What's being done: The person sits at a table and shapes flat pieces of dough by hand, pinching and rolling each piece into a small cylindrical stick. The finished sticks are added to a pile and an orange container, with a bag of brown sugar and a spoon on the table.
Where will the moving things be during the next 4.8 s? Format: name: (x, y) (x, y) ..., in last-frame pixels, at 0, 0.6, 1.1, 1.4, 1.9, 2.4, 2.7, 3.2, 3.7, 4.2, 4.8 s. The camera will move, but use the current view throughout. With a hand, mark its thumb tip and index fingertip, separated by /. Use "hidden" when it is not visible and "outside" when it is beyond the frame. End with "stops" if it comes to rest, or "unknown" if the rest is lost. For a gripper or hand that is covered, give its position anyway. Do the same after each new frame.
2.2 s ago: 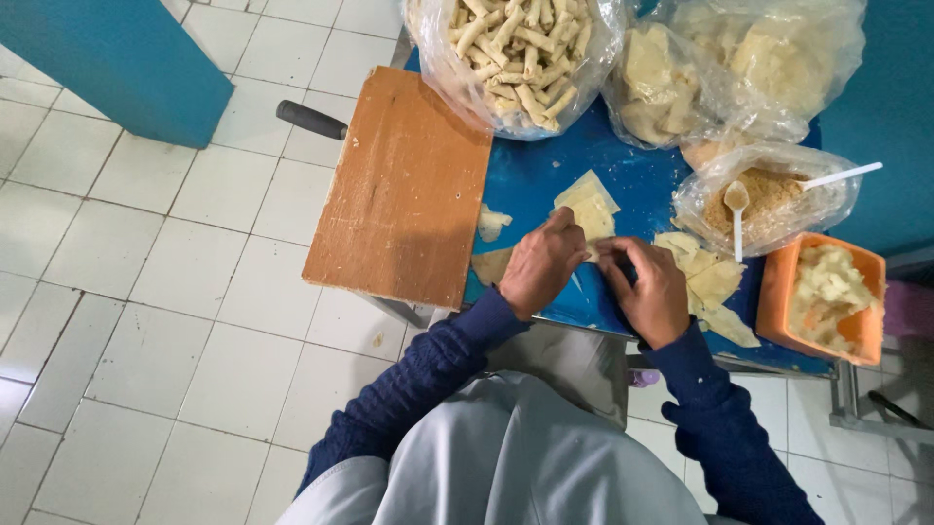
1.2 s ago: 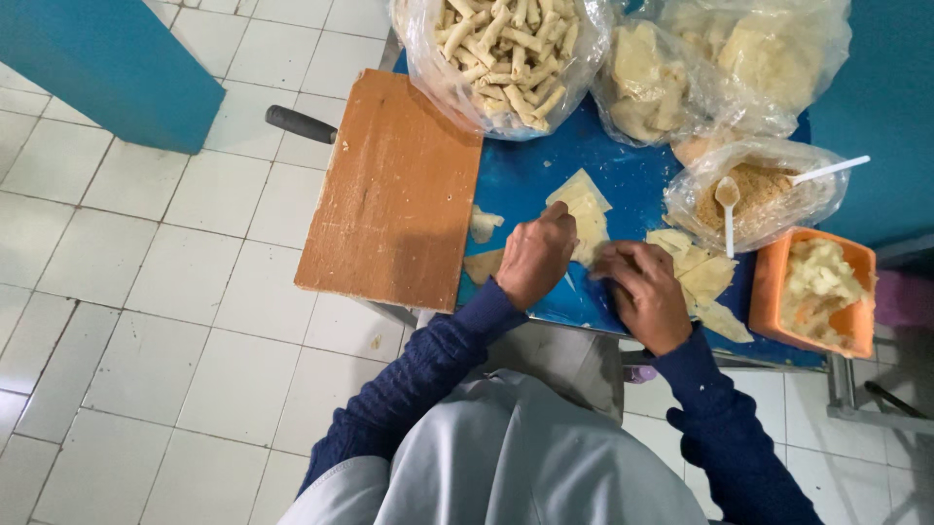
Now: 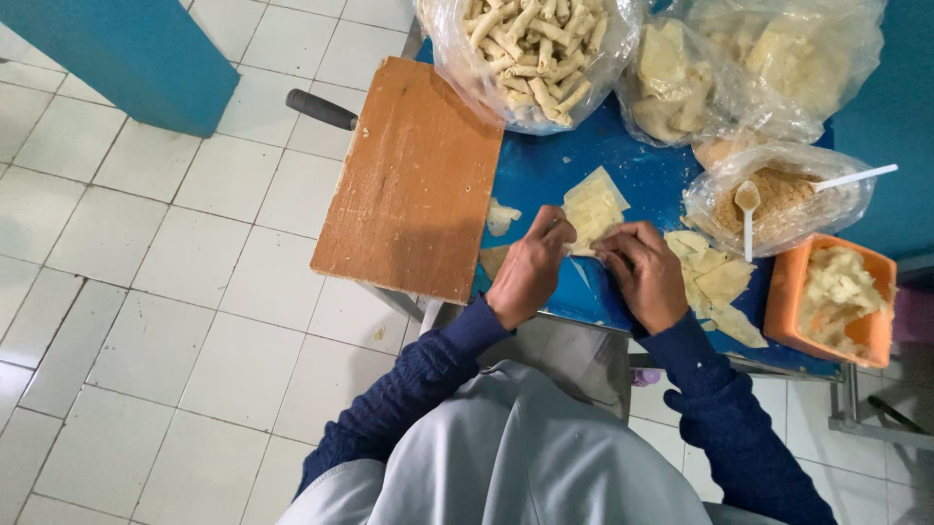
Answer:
dough wrapper rolled into a stick: (584, 244) (587, 244) (588, 243) (590, 245) (593, 244) (601, 256) (602, 254) (593, 249) (594, 246) stops
left hand: (561, 249)/(571, 240) (554, 248)/(570, 228) (554, 242)/(552, 234) (561, 253)/(569, 239) (586, 247)/(582, 239) (587, 268)/(593, 249) (581, 273)/(592, 250) (582, 270)/(596, 254) (584, 233)/(592, 231) (582, 236)/(581, 238) (584, 231)/(582, 232)
right hand: (604, 252)/(603, 245) (609, 263)/(606, 253) (622, 285)/(595, 252) (618, 282)/(594, 250) (618, 285)/(593, 251) (621, 270)/(631, 259) (621, 259)/(624, 254) (605, 253)/(605, 247) (606, 247)/(602, 240) stops

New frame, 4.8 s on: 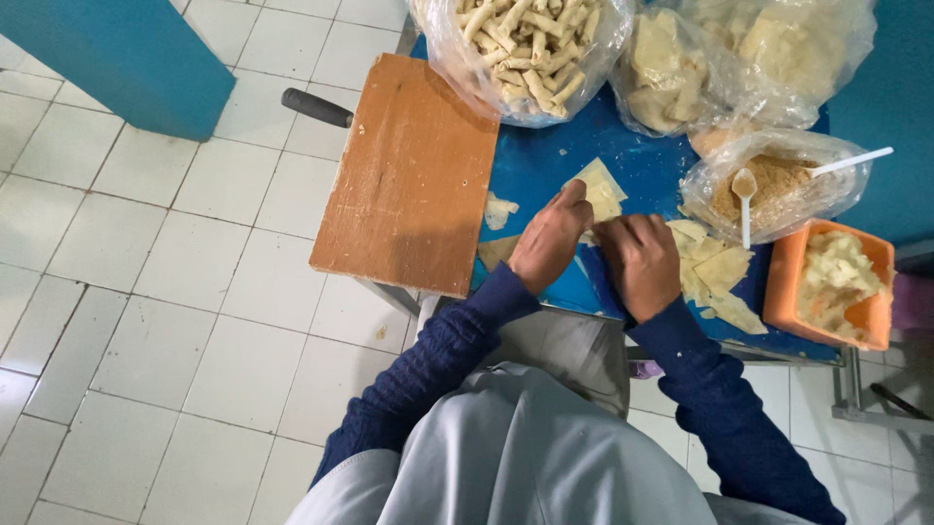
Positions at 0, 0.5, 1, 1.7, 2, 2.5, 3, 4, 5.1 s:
white plastic spoon: (746, 203) (746, 203) (746, 203) (746, 203) (744, 202) (741, 212) (714, 225) (750, 219) (766, 186)
dough wrapper rolled into a stick: (591, 233) (593, 209) (595, 208) hidden hidden hidden hidden hidden hidden
dough wrapper rolled into a stick: hidden hidden hidden (594, 208) (594, 208) (594, 208) (594, 208) (595, 219) (594, 228)
left hand: (582, 223)/(580, 225) (570, 263)/(582, 240) (591, 269)/(594, 232) (567, 241)/(567, 225) (568, 229)/(559, 216) (562, 225)/(566, 219) (565, 231)/(564, 211) (576, 231)/(578, 211) (585, 245)/(593, 219)
right hand: (600, 240)/(601, 229) (620, 220)/(605, 187) (603, 215)/(601, 203) (769, 145)/(763, 149) (741, 225)/(756, 209) (747, 220)/(749, 208) (730, 255)/(730, 234) (770, 254)/(767, 237) (613, 240)/(606, 225)

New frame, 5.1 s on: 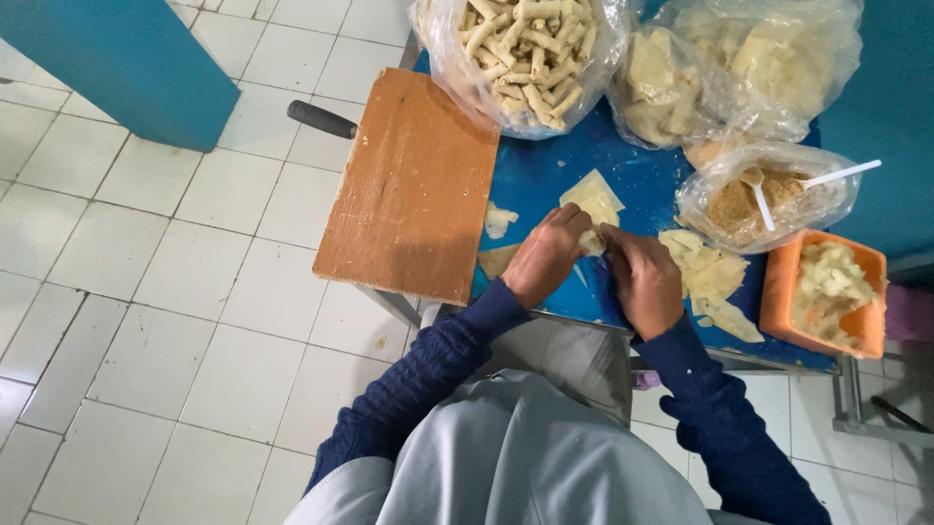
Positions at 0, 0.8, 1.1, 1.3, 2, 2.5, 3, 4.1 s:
dough wrapper rolled into a stick: (593, 238) (591, 231) (586, 230) (589, 231) (591, 229) (591, 228) (591, 225) (625, 191)
left hand: (583, 254)/(591, 229) (576, 225)/(588, 222) (568, 231)/(587, 227) (576, 226)/(582, 227) (583, 229)/(584, 226) (581, 221)/(584, 219) (569, 239)/(577, 226) (574, 249)/(586, 229)
right hand: (611, 250)/(604, 235) (602, 235)/(599, 225) (597, 234)/(597, 228) (598, 234)/(600, 228) (599, 230)/(599, 223) (598, 225)/(600, 218) (603, 236)/(594, 218) (636, 187)/(623, 174)

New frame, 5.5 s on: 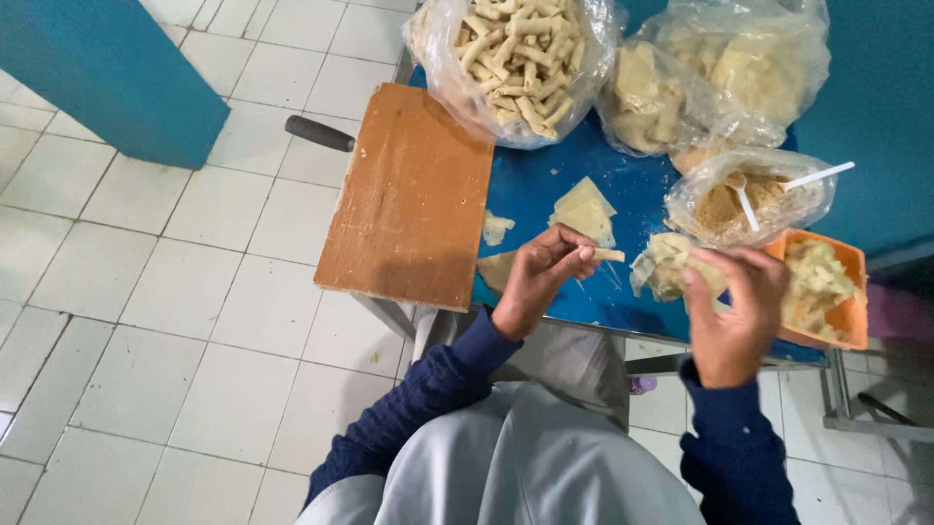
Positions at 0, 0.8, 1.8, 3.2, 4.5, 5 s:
dough wrapper rolled into a stick: (604, 255) (608, 267) (616, 281) hidden hidden hidden
left hand: (588, 249)/(591, 247) (601, 276)/(607, 257) (604, 285)/(612, 271) (556, 265)/(553, 233) (570, 256)/(577, 263) (571, 267)/(573, 264)
right hand: (683, 272)/(694, 259) (767, 343)/(782, 346) (621, 300)/(635, 278) (540, 28)/outside (592, 276)/(594, 269) (579, 280)/(594, 246)

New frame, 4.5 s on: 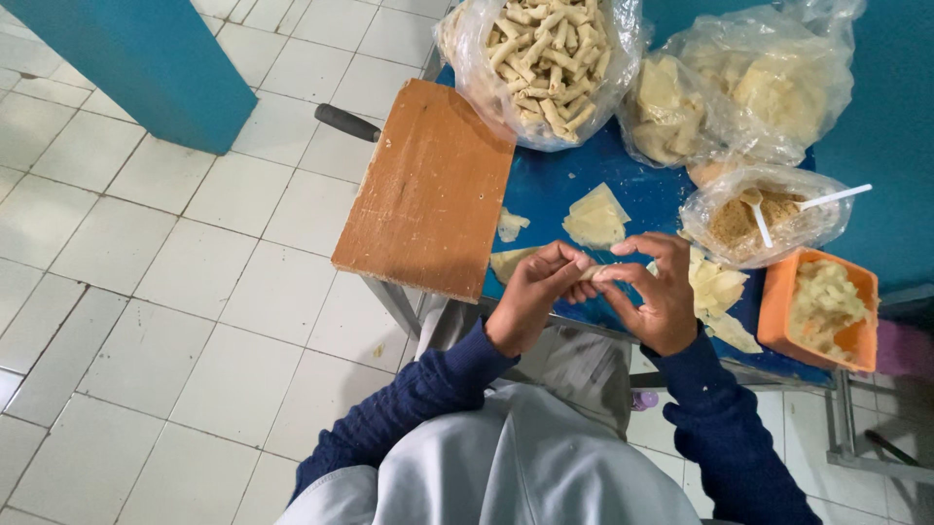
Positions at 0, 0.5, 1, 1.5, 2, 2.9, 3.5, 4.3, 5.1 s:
white plastic spoon: (759, 216) (759, 216) (759, 216) (759, 216) (749, 245) (751, 243) (624, 310) (781, 234) (751, 222)
stack of thin dough wrappers: (597, 217) (597, 217) (597, 217) (601, 219) (606, 220) (609, 282) (612, 267) stops
left hand: (580, 260)/(587, 267) (581, 271)/(583, 268) (572, 232)/(567, 207) (565, 212)/(564, 197) (581, 207)/(587, 194) (588, 275)/(583, 258) (575, 296)/(571, 277) (571, 297)/(572, 282) (591, 298)/(589, 292)
right hand: (601, 281)/(603, 274) (588, 285)/(605, 252) (677, 127)/(679, 111) (757, 234)/(779, 230) (771, 264)/(769, 266) (773, 276)/(775, 270) (653, 351)/(651, 334) (792, 282)/(793, 275) (620, 323)/(626, 324)

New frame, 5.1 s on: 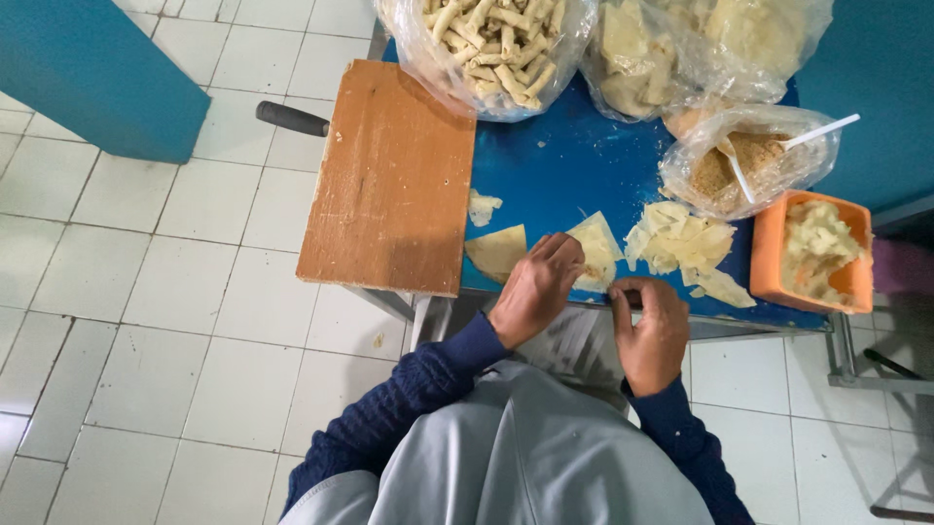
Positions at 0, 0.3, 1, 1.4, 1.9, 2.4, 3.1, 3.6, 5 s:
white plastic spoon: (737, 168) (737, 168) (737, 168) (737, 168) (737, 168) (737, 168) (737, 168) hidden (748, 183)
dough wrapper rolled into a stick: (594, 268) (587, 271) (591, 265) (589, 265) (590, 261) (593, 255) (597, 232) (602, 9) hidden
left hand: (579, 269)/(576, 263) (580, 288)/(581, 261) (573, 252)/(584, 250) (587, 261)/(578, 257) (588, 246)/(585, 245) (583, 251)/(582, 246) (573, 285)/(588, 261) (561, 284)/(583, 260) (566, 255)/(553, 243)
right hand: (613, 290)/(618, 290) (601, 291)/(604, 275) (604, 264)/(605, 260) (592, 268)/(597, 263) (597, 263)/(600, 256) (607, 277)/(599, 252) (606, 238)/(605, 218) (637, 37)/outside (766, 205)/(765, 202)

